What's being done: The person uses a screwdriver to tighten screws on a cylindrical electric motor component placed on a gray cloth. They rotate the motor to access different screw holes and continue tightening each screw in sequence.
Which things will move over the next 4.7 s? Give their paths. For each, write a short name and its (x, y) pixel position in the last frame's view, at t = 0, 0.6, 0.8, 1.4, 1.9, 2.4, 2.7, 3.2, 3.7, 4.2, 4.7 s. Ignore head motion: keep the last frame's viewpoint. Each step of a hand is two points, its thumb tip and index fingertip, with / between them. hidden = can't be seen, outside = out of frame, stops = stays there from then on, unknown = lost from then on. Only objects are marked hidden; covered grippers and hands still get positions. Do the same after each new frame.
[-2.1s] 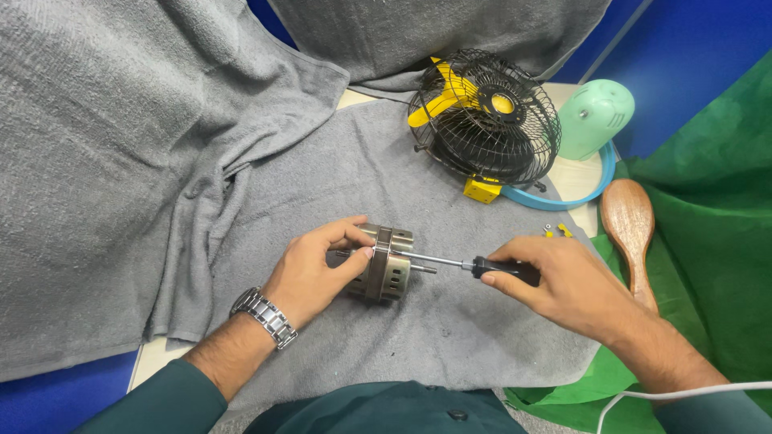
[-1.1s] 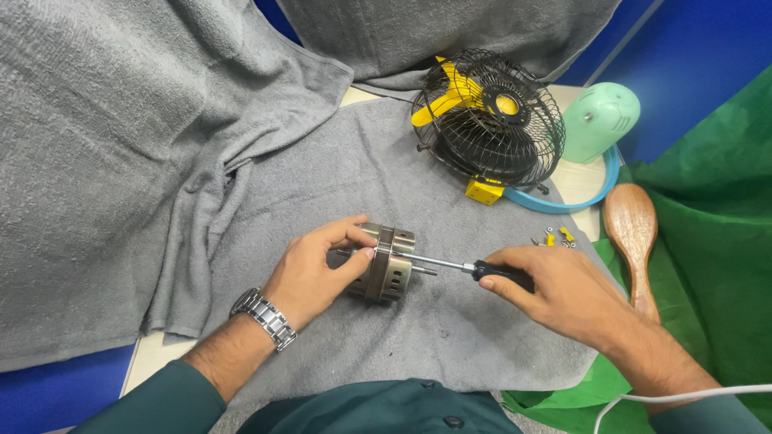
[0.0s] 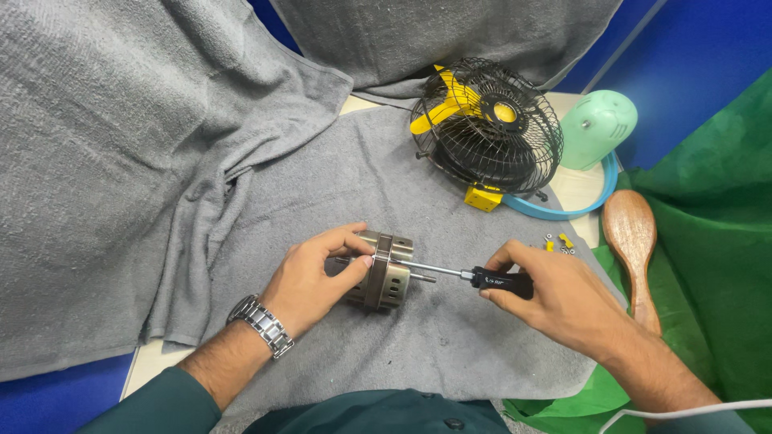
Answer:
black-handled screwdriver: (473, 276) (473, 277) (472, 273) (471, 274) (473, 272) (476, 272) (475, 268) (475, 264) (475, 260) stops
right hand: (482, 294)/(490, 269) (486, 296)/(494, 269) (482, 290)/(490, 266) (487, 294)/(494, 271) (482, 288)/(485, 267) (490, 292)/(496, 268) (493, 287)/(499, 263) (488, 281)/(492, 260) (490, 276)/(497, 254) (489, 275)/(494, 249) (484, 273)/(483, 249)

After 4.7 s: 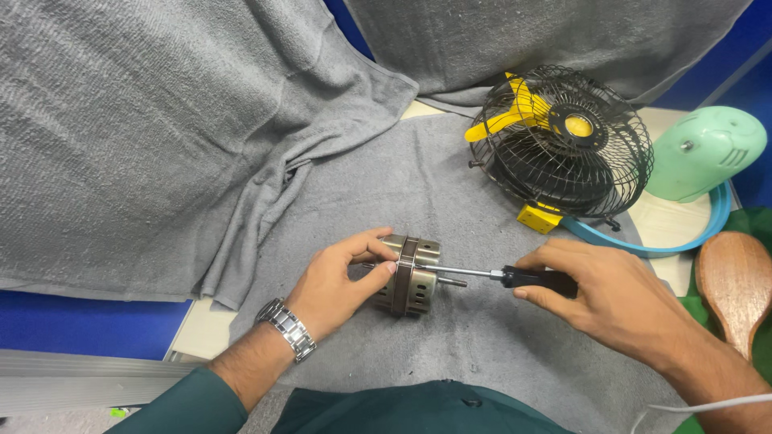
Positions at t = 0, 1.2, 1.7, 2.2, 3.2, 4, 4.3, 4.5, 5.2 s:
right hand: (512, 297)/(519, 270) (507, 296)/(518, 284) (518, 296)/(530, 275) (521, 295)/(533, 275) (502, 295)/(513, 271) (518, 288)/(524, 284) (519, 304)/(531, 285) (504, 293)/(519, 279) (519, 298)/(531, 285)

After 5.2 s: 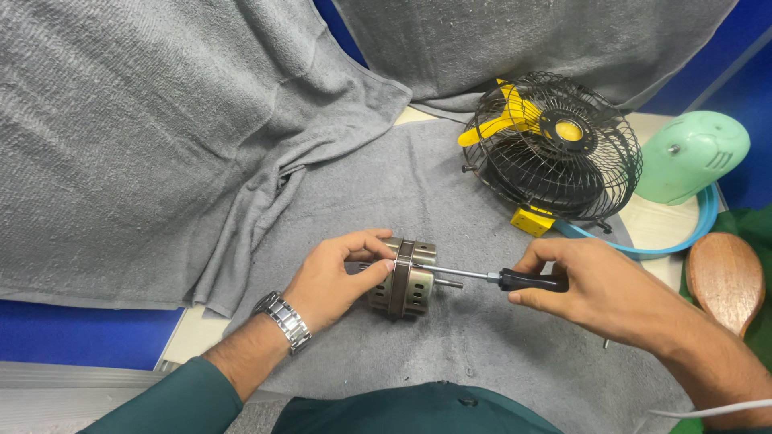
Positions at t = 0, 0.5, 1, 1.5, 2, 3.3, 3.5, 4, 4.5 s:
left hand: (391, 267)/(390, 261) (388, 267)/(389, 264) (389, 267)/(391, 263) (389, 266)/(391, 263) (388, 265)/(389, 264) (387, 260)/(384, 253) (387, 256)/(379, 247) (392, 253)/(394, 231) (423, 272)/(403, 232)
right hand: (518, 301)/(529, 289) (509, 294)/(518, 296) (507, 303)/(522, 288) (508, 302)/(514, 291) (504, 304)/(513, 301) (501, 308)/(510, 277) (498, 314)/(504, 275) (579, 291)/(580, 274) (601, 319)/(609, 300)

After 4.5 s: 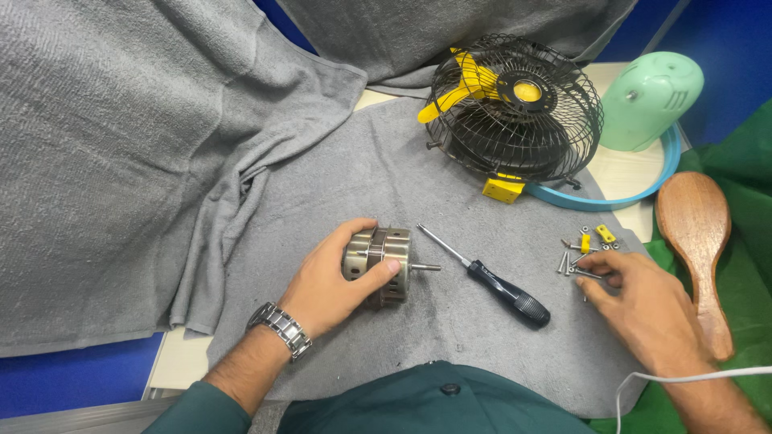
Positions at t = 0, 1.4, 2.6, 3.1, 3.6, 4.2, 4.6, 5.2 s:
cylindrical metal electric motor: (376, 265) (386, 269) (419, 281) (418, 281) (417, 281) (417, 281) (415, 281) (420, 274)
long silver screw: (587, 274) (415, 264) (439, 268) (434, 264) (426, 265) (430, 270) (426, 270) (428, 261)
left hand: (395, 267)/(373, 227) (400, 311)/(350, 222) (441, 334)/(412, 240) (442, 334)/(410, 240) (440, 332)/(410, 240) (408, 286)/(402, 254) (408, 283)/(404, 254) (413, 270)/(407, 251)
right hand: (579, 287)/(585, 268) (422, 262)/(413, 254) (453, 275)/(459, 259) (446, 263)/(451, 255) (443, 270)/(444, 258) (449, 277)/(452, 261) (442, 277)/(443, 262) (447, 269)/(449, 255)

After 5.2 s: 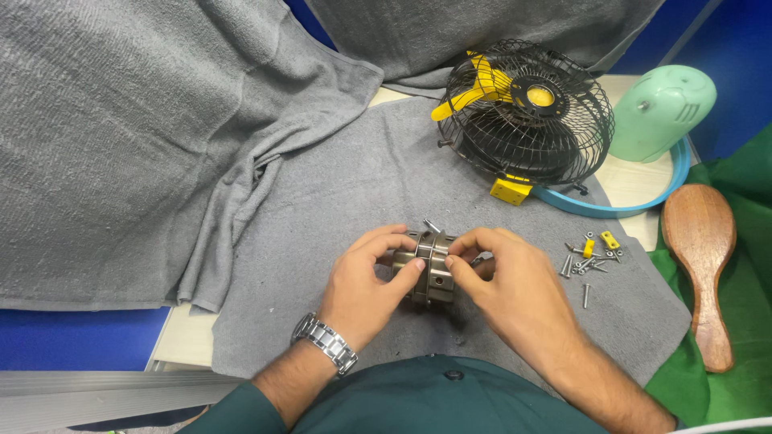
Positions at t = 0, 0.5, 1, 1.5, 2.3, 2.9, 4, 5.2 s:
cylindrical metal electric motor: (425, 266) (422, 268) (419, 271) (422, 269) (433, 259) (439, 250) (427, 276) (431, 269)
long silver screw: (433, 253) (429, 253) (417, 254) (419, 252) (431, 239) hidden hidden hidden
left hand: (418, 262)/(413, 243) (415, 274)/(409, 251) (400, 265)/(400, 250) (399, 254)/(401, 246) (415, 238)/(410, 238) (418, 238)/(420, 229) (438, 272)/(427, 238) (459, 270)/(425, 236)
right hand: (451, 262)/(454, 249) (449, 268)/(445, 253) (440, 272)/(431, 249) (448, 272)/(435, 249) (448, 261)/(445, 236) (420, 267)/(451, 226) (447, 252)/(428, 235) (567, 223)/(570, 215)

